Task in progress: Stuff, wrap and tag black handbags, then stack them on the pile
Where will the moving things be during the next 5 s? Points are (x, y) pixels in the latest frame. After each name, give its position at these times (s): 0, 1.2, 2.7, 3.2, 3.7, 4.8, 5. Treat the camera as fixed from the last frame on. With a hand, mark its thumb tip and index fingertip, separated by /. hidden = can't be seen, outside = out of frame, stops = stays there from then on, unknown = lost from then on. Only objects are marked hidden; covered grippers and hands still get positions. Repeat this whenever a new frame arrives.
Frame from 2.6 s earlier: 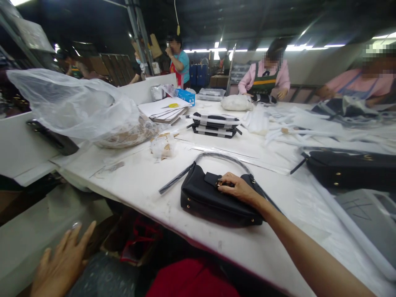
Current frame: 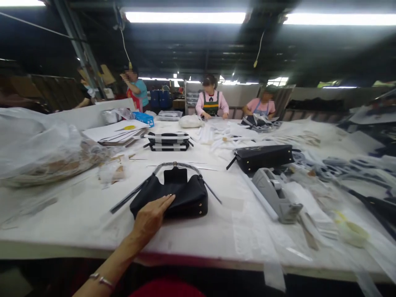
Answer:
white tissue sheet: hidden hidden hidden hidden (162, 192) (171, 193) (170, 194)
left hand: (161, 209)/(175, 197) (172, 209)/(177, 193) (163, 207)/(175, 196) (161, 210)/(178, 198) (166, 209)/(175, 200) (160, 197)/(166, 190) (161, 200)/(163, 193)

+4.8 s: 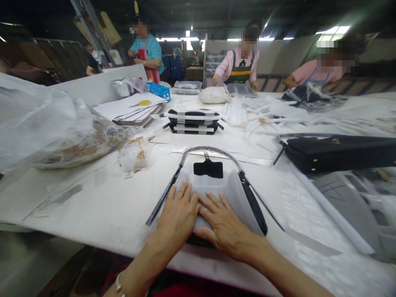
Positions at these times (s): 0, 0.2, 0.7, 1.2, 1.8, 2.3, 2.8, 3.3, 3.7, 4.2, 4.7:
left hand: (197, 204)/(202, 193) (196, 203)/(196, 192) (198, 211)/(194, 202) (202, 213)/(195, 210) (206, 238)/(212, 226) (210, 216)/(204, 217) (209, 222)/(212, 215) (208, 220)/(208, 212) (223, 239)/(213, 206) (205, 212)/(209, 215) unknown
right hand: (196, 232)/(192, 206) (208, 216)/(209, 194) (213, 215)/(210, 195) (216, 216)/(209, 202) (216, 218)/(208, 201) (219, 218)/(208, 203) (221, 220)/(210, 213) (222, 220)/(211, 216) (222, 214)/(211, 215) (203, 193)/(198, 190) (212, 184)/(207, 187)

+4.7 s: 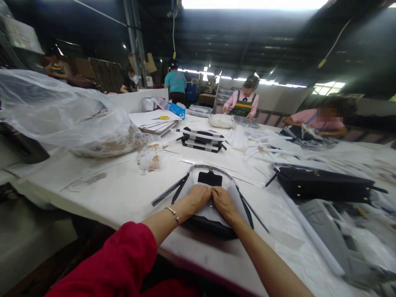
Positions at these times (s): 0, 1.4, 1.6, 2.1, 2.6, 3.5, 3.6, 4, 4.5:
white tissue sheet: (212, 208) (210, 202) (210, 202) (211, 205) (210, 207) (205, 205) (204, 205) (203, 205) (202, 209)
right hand: (213, 191)/(208, 193) (211, 185)/(221, 182) (212, 185)/(222, 172) (218, 187)/(216, 183) (215, 191)/(209, 190) (214, 210)/(209, 211) (213, 212)/(208, 213) (213, 213)/(204, 212) (211, 216)/(209, 220)

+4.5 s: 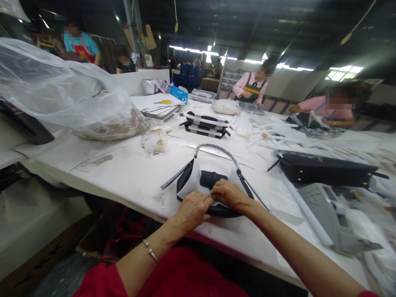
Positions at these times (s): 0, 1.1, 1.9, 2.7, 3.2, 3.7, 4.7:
black handbag: (210, 190) (213, 185) (210, 177) (210, 177) (213, 177) stops
white tissue sheet: (205, 189) (212, 182) (205, 172) (205, 172) (209, 172) (212, 172) (210, 177)
white foam roll: (309, 214) (309, 214) (309, 214) (302, 198) (270, 225) (226, 193) hidden
left hand: (210, 217)/(213, 203) (187, 192)/(198, 178) (196, 182)/(206, 178) (193, 183)/(211, 175) (203, 185)/(211, 177) (207, 188)/(212, 181) (203, 193)/(213, 184)
right hand: (214, 195)/(211, 198) (234, 188)/(228, 183) (219, 186)/(212, 179) (307, 205)/(301, 201) (277, 217)/(270, 216) (209, 190)/(205, 192) (227, 192)/(216, 185)

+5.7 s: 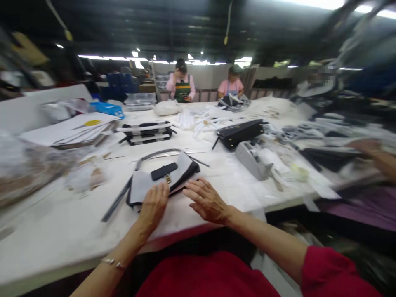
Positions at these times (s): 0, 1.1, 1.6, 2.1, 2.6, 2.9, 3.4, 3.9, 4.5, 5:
black handbag: (164, 181) (175, 177) (174, 177) (166, 179) (164, 181) (162, 180) (162, 179) (162, 179) stops
white tissue sheet: (160, 180) (164, 182) (164, 180) (164, 181) (142, 181) (139, 179) (140, 176) (142, 178) (146, 178) (145, 177)
white foam roll: hidden (185, 193) (185, 193) (185, 193) (185, 193) (185, 193) (185, 193) (185, 193) (175, 218) (175, 205)
flat white foam strip: hidden hidden (318, 255) (238, 159) (163, 179) (168, 176) (165, 178) (161, 181) (167, 180) (167, 178)
left hand: (162, 195)/(167, 185) (173, 201)/(183, 185) (173, 198)/(180, 183) (165, 200)/(175, 186) (164, 200)/(173, 184) (164, 199)/(170, 186) (166, 194)/(169, 187) (167, 193)/(169, 186) (169, 195)/(172, 185) (168, 192)/(172, 183)

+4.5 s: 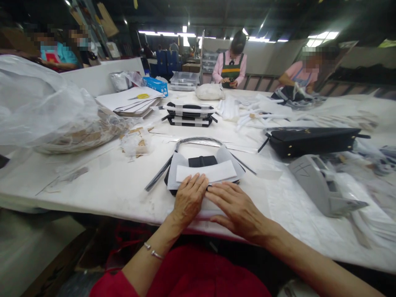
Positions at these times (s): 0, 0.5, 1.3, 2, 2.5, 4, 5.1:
black handbag: (203, 173) (202, 172) (201, 169) (203, 168) (203, 168) (196, 166) (186, 158)
white tissue sheet: (184, 163) (184, 162) (181, 160) (184, 159) (184, 160) (181, 154) (169, 153)
white foam roll: (205, 214) (206, 200) (211, 187) hidden hidden hidden (194, 158)
flat white foam strip: (205, 172) (206, 171) (205, 170) (205, 170) (205, 173) (193, 160) hidden
left hand: (204, 190)/(209, 180) (204, 185)/(210, 177) (204, 188)/(210, 176) (205, 179)/(209, 171) (206, 185)/(209, 172) (196, 166)/(203, 158) (184, 161)/(184, 149)
right hand: (211, 218)/(205, 197) (219, 203)/(212, 201) (222, 188)/(216, 179) (225, 175)/(217, 173) (226, 180)/(217, 175) (207, 166)/(206, 163) (273, 191)/(274, 194)

